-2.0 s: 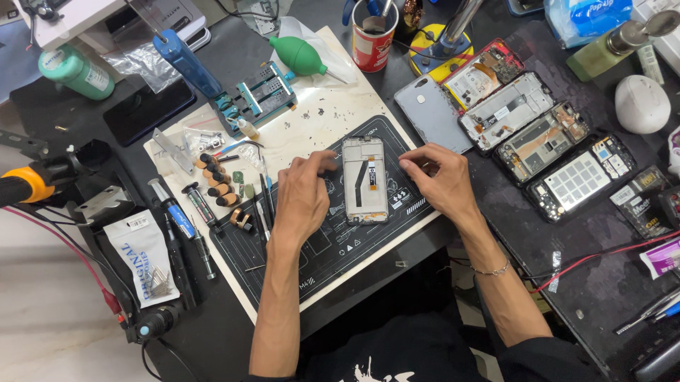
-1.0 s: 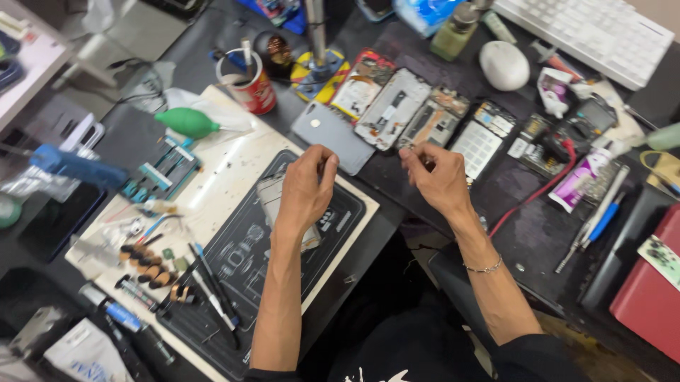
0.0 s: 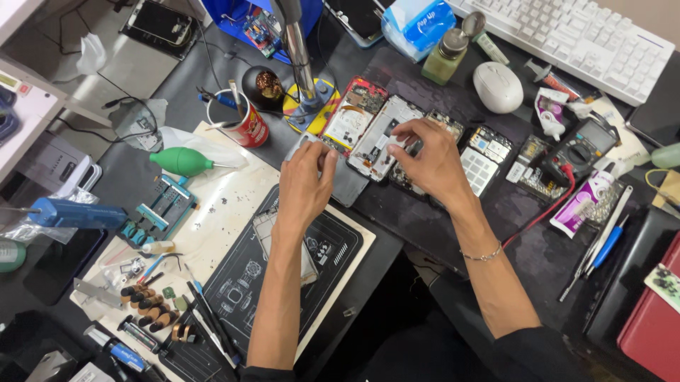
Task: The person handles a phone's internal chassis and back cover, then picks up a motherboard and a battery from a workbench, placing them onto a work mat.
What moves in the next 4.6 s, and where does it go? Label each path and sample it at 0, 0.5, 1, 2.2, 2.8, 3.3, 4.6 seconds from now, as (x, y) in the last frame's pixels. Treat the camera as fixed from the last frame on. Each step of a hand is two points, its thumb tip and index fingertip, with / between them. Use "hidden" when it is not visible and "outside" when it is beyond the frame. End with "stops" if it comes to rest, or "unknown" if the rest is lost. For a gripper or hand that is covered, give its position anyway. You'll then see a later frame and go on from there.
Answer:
phone motherboard: (364, 99) (355, 90) (355, 89) (361, 83) (306, 139) (272, 186) (269, 212)
left hand: (334, 154)/(329, 159) (322, 103)/(332, 89) (326, 91)/(334, 77) (330, 92)/(338, 73) (291, 156)/(282, 121) (258, 207)/(246, 177) (247, 237)/(239, 208)
right hand: (391, 147)/(396, 133) (367, 106)/(373, 83) (364, 101)/(371, 80) (368, 95)/(375, 72) (318, 151)/(312, 122) (286, 197)/(270, 171) (287, 213)/(268, 199)

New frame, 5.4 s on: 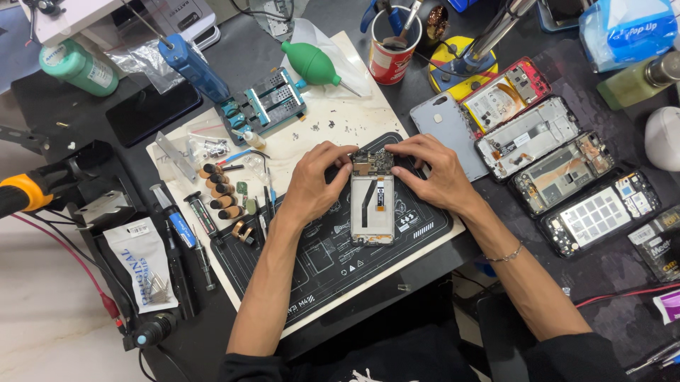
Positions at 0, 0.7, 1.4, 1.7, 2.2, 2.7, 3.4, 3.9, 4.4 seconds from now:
left hand: (349, 167)/(354, 149) (351, 167)/(355, 151) (354, 170)/(355, 152) (356, 173)/(357, 154) (355, 172)/(355, 158) (355, 171)/(356, 156) (357, 181)/(357, 153) stops
right hand: (395, 171)/(388, 147) (392, 176)/(386, 151) (390, 180)/(385, 152) stops

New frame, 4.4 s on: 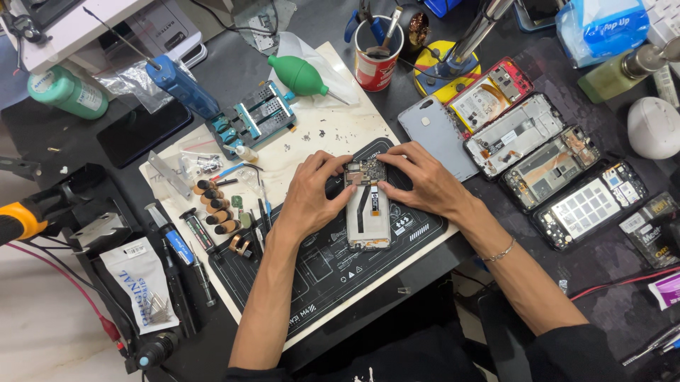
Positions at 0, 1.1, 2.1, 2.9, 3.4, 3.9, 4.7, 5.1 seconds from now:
phone motherboard: (364, 172) (366, 172) (385, 178) (416, 173) (490, 156) (514, 152) stops
left hand: (352, 190)/(350, 157) (343, 175)/(346, 158) (358, 174)/(358, 170) (392, 171)/(390, 168) (451, 137)/(448, 134) (477, 121)/(484, 110) (483, 131)/(487, 123) (482, 109)/(488, 107)
right hand: (383, 189)/(380, 158) (386, 179)/(378, 158) (405, 175)/(392, 163) (435, 173)/(425, 158) (510, 163)/(502, 145) (534, 159)/(528, 141) stops

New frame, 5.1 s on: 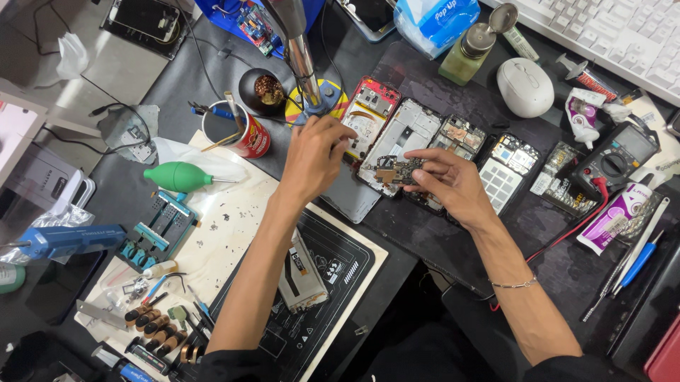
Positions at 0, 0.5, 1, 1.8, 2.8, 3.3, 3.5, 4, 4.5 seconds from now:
phone motherboard: (397, 171) (397, 172) (396, 178) (380, 198) (388, 200) (395, 195) (397, 191) (396, 190) (398, 182)
left hand: (348, 143)/(353, 138) (353, 148)/(352, 144) (350, 146)/(348, 145) (367, 191)/(369, 186) (382, 190)/(381, 187) (373, 196)/(366, 194) (376, 196)/(372, 193) (375, 193)/(370, 192) (346, 172)/(346, 165)
right hand: (415, 173)/(406, 156) (414, 173)/(406, 157) (412, 177)/(403, 161) (393, 190)/(382, 171) (391, 201)/(385, 172) (395, 193)/(394, 167) (397, 188)/(399, 163) (396, 187)/(402, 163) (400, 183)/(409, 158)

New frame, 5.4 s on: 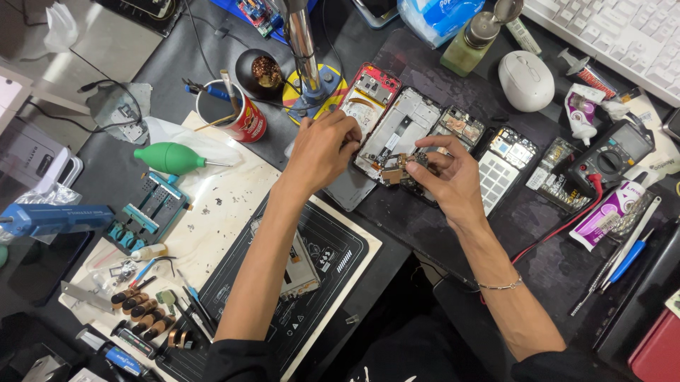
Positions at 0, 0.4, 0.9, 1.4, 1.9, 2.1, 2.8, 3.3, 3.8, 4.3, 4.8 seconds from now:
phone motherboard: (404, 168) (403, 170) (401, 177) (401, 179) (398, 183) (397, 183) (395, 182) (396, 181) (396, 181) (393, 184) (390, 183)
left hand: (354, 148)/(354, 142) (356, 144)/(352, 138) (386, 178)/(382, 168) (385, 182)/(380, 173) (381, 186)/(374, 176) (379, 185)/(373, 173) (378, 185)/(372, 172) (380, 186)/(374, 171) (378, 186)/(378, 170) (377, 190)/(376, 178) (373, 186)/(370, 175)
right hand: (408, 168)/(418, 145) (407, 171)/(416, 148) (406, 175)/(413, 150) (405, 179)/(412, 155) (399, 183)/(405, 160) (399, 185)/(402, 159) (394, 191)/(400, 159) (394, 191)/(401, 160) (398, 189)/(399, 159) (406, 183)/(399, 158) (411, 180)/(399, 159)

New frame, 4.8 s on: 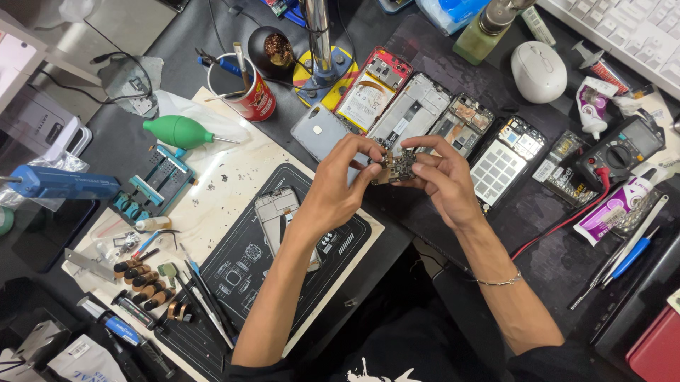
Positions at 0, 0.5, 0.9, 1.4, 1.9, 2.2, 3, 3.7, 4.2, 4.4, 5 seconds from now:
phone motherboard: (395, 167) (393, 167) (392, 167) (394, 164) (394, 164) (394, 166) (393, 169) (359, 201) (343, 218) (339, 223) (336, 224)
small black camera module: hidden hidden hidden hidden hidden hidden hidden (309, 200) (297, 221) (292, 226) (287, 235)
left hand: (378, 168)/(376, 156) (374, 161)/(370, 153) (340, 155)/(342, 147) (357, 202)/(352, 195) (331, 201)/(348, 191) (351, 201)/(343, 196) (354, 193)/(345, 193) (303, 199)/(311, 198) (289, 223)/(299, 219) (285, 228)/(293, 224) (279, 236)/(289, 233)
right hand: (416, 165)/(405, 144) (416, 164)/(401, 147) (416, 165)/(403, 145) (416, 162)/(405, 145) (416, 161)/(407, 143) (414, 163)/(406, 144) (415, 165)/(404, 146) (383, 202)/(382, 206) (362, 216)/(362, 223) stops

